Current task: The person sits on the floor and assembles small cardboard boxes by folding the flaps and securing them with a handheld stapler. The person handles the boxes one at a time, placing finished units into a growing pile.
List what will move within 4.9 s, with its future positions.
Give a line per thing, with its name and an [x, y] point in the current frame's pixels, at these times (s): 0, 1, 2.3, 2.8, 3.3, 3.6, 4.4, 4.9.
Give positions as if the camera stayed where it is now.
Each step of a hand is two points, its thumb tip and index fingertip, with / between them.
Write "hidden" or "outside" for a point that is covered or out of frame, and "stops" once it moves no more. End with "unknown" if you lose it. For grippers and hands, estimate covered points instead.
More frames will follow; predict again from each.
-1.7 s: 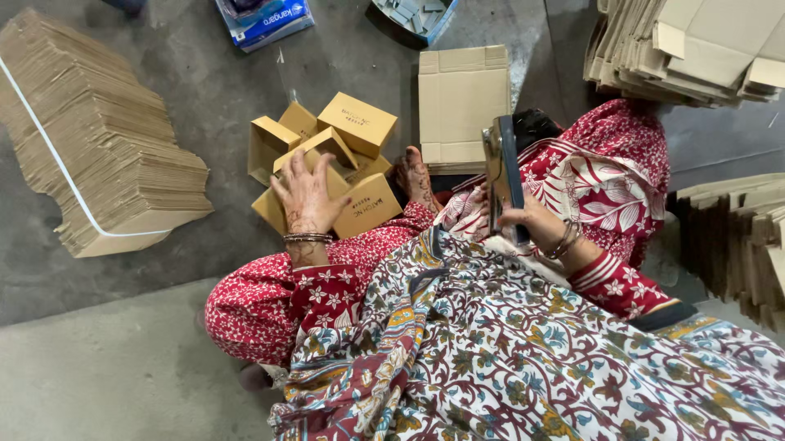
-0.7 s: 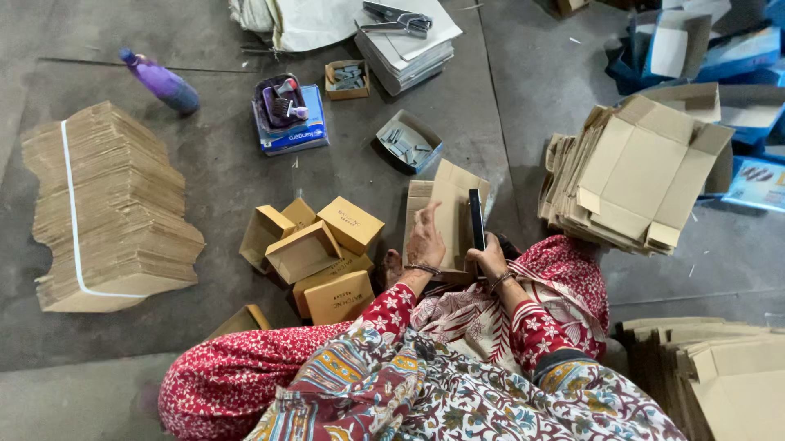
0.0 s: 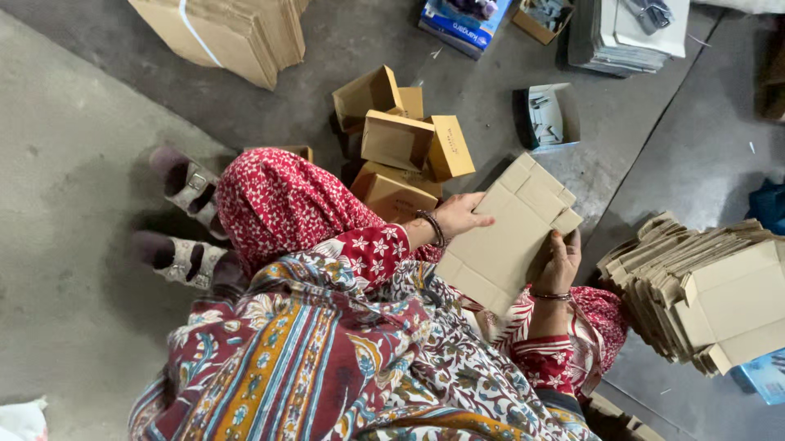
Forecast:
metal plier stapler: hidden hidden [568, 244] [528, 258] [525, 257] [499, 262] [488, 277] [551, 218]
small tan cardboard box: [507, 233] [485, 227] [487, 196] [491, 209] [492, 213] [486, 217] [478, 218] [533, 189]
left hand: [497, 221]/[498, 197] [496, 177]/[505, 168] [469, 187]/[488, 169] [484, 223]/[498, 194] [475, 247]/[499, 205] [468, 247]/[495, 211] [467, 249]/[489, 218] [487, 201]/[501, 132]
right hand: [561, 227]/[570, 208] [495, 205]/[508, 192] [547, 286]/[513, 255] [508, 301]/[478, 281] [489, 301]/[485, 288] [465, 306]/[461, 281] [461, 324]/[453, 313] [517, 232]/[560, 221]

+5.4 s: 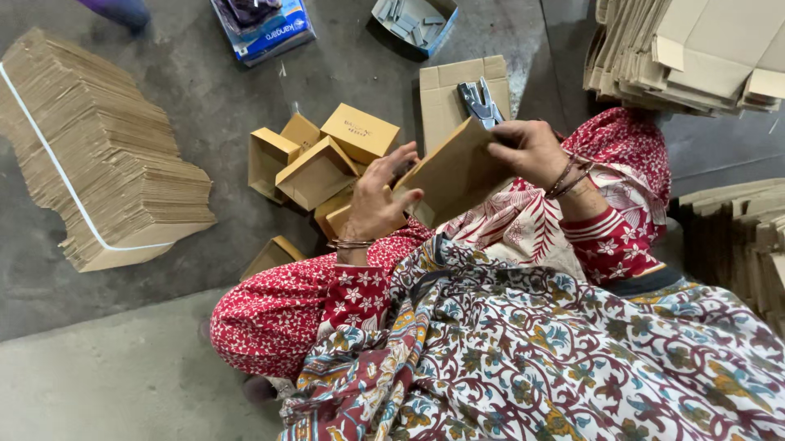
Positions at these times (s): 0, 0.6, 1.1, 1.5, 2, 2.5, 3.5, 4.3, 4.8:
metal plier stapler: [482, 108] [482, 108] [482, 108] [475, 102] [484, 123] [486, 210] [471, 219] [468, 201] [538, 110]
small tan cardboard box: [454, 172] [437, 194] [435, 214] [431, 206] [400, 196] [410, 193] [414, 191] [386, 177] [332, 205]
small tan cardboard box: [461, 104] [461, 104] [461, 104] [461, 104] [461, 104] [461, 104] [461, 104] [461, 104] [486, 113]
left hand: [426, 192]/[410, 142] [415, 185]/[423, 158] [431, 182]/[420, 153] [383, 166]/[422, 158] [373, 198]/[386, 157] [419, 228]/[416, 172] [429, 217]/[421, 167] [410, 193]/[384, 152] [469, 143]/[446, 104]
right hand: [489, 147]/[486, 135] [481, 164]/[460, 143] [439, 174]/[442, 165] [462, 124]/[459, 108] [481, 136]/[484, 143] [515, 247]/[476, 244] [495, 270]/[467, 242] [472, 241]/[455, 212] [493, 138]/[490, 134]

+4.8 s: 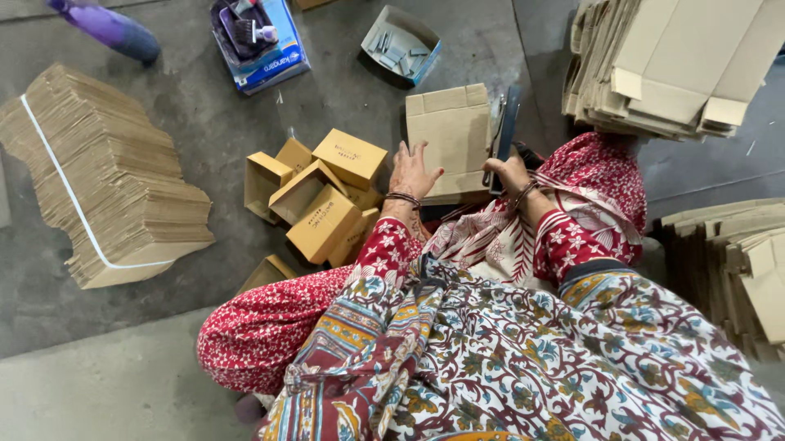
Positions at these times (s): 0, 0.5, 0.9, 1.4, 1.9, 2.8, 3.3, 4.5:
metal plier stapler: [504, 135] [505, 133] [479, 160] [429, 153] [429, 153] [451, 152] [455, 197] [456, 222]
small tan cardboard box: [449, 138] [455, 139] [418, 171] [423, 221] [417, 242] [377, 225] [366, 211] [393, 210]
left hand: [450, 165]/[427, 129] [438, 142]/[413, 108] [379, 185]/[364, 153] [374, 192]/[375, 175] [395, 187]/[398, 176] [340, 200]/[369, 171] [352, 225]/[371, 181] [410, 239]/[404, 194]
right hand: [473, 160]/[471, 157] [473, 158]/[479, 147] [456, 157]/[470, 126] [460, 162]/[452, 142] [414, 202]/[421, 177] [455, 181]/[474, 134] [493, 236]/[451, 224] [478, 264]/[462, 261]

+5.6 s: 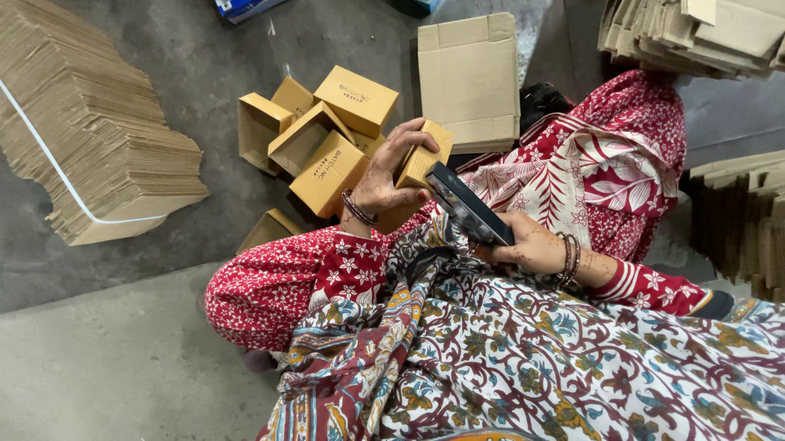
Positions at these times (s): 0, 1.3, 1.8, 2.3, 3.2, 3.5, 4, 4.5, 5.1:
metal plier stapler: [470, 206] [492, 84] [492, 84] [492, 84] [492, 84] [489, 81] [493, 97] [497, 187] [483, 190]
small tan cardboard box: [416, 165] [464, 169] [448, 168] [437, 164] [443, 184] [421, 167] [403, 165] [407, 165] [418, 170]
left hand: [427, 196]/[431, 145] [437, 169]/[444, 116] [419, 160]/[431, 134] [407, 157]/[417, 126] [406, 135]/[436, 130] [367, 125]/[409, 110] [366, 160]/[392, 126] [396, 191]/[411, 148] [418, 206]/[426, 164]
right hand: [486, 258]/[475, 245] [491, 131]/[482, 114] [509, 110]/[481, 101] [465, 146]/[444, 131] [441, 136]/[440, 128] [476, 83]/[483, 59] [493, 102]/[485, 117] [530, 231]/[479, 221] [498, 242]/[485, 239]

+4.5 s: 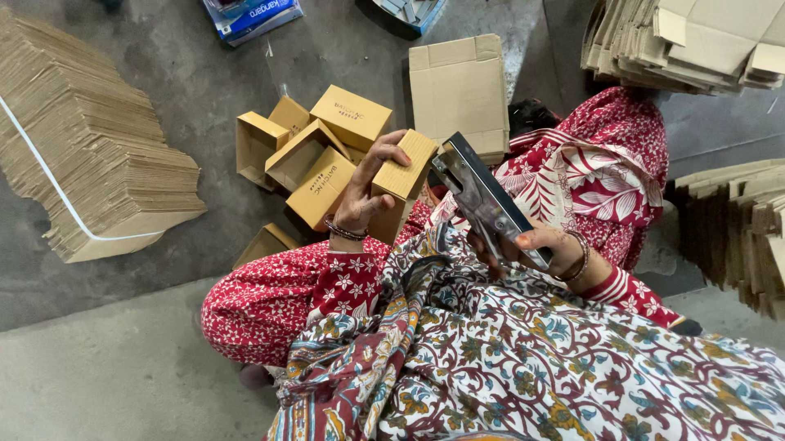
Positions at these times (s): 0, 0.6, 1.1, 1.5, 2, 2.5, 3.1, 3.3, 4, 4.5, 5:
metal plier stapler: [488, 198] [475, 203] [473, 215] [467, 228] [459, 223] [524, 141] [544, 83] [537, 82] [496, 95] [457, 107] [457, 107]
small tan cardboard box: [401, 179] [412, 184] [410, 179] [412, 179] [412, 181] [320, 145] [305, 136] stops
small tan cardboard box: [457, 94] [457, 94] [457, 94] [457, 94] [457, 94] [457, 94] [473, 87] [478, 80] [445, 161] [431, 194] [441, 200]
left hand: [390, 204]/[405, 162] [412, 218]/[419, 177] [411, 204]/[422, 161] [415, 208]/[424, 167] [417, 215]/[427, 167] [363, 147]/[321, 116] [458, 116]/[443, 73] [454, 107]/[451, 60] [406, 158]/[398, 129] [373, 145]/[373, 135] [386, 145]/[403, 142]
right hand: [521, 241]/[471, 232] [491, 252]/[478, 250] [499, 271]/[461, 240] [491, 278]/[471, 254] [465, 271]/[471, 275] [504, 171]/[493, 162] [497, 108]/[497, 116] [496, 106]/[497, 113] [487, 107]/[480, 74] [472, 127]/[467, 111] [466, 152]/[449, 130]

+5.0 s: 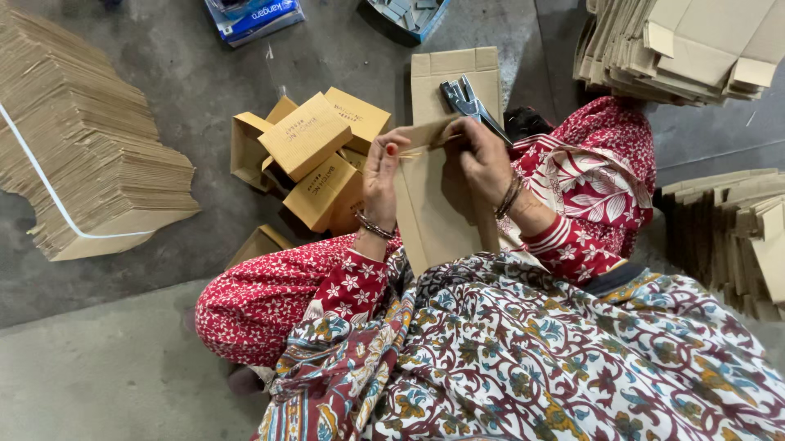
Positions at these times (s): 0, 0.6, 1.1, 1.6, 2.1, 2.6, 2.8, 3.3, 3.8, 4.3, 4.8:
metal plier stapler: [472, 108] [472, 108] [466, 112] [487, 162] [488, 190] [470, 195] [470, 196] [460, 222] [467, 133] [484, 95] [484, 95]
small tan cardboard box: [444, 196] [432, 205] [402, 189] [391, 165] [416, 174] [419, 179] [418, 179] [414, 180] [386, 145] [453, 141] [453, 204]
left hand: [387, 145]/[404, 143] [396, 163]/[422, 134] [355, 169]/[386, 138] [388, 203]/[394, 151] [427, 218]/[419, 163] [436, 219]/[426, 170] [432, 214]/[424, 165] [427, 216]/[426, 170] [408, 187]/[365, 111] [409, 194]/[379, 112] [426, 183]/[439, 157]
right hand: [465, 154]/[449, 132] [425, 152]/[433, 144] [459, 148]/[489, 98] [518, 214]/[468, 193] [507, 233]/[469, 222] [473, 242]/[467, 241] [474, 250]/[456, 231] [469, 273]/[465, 261] [457, 167]/[476, 120] [491, 114]/[477, 115] [466, 164]/[451, 166]

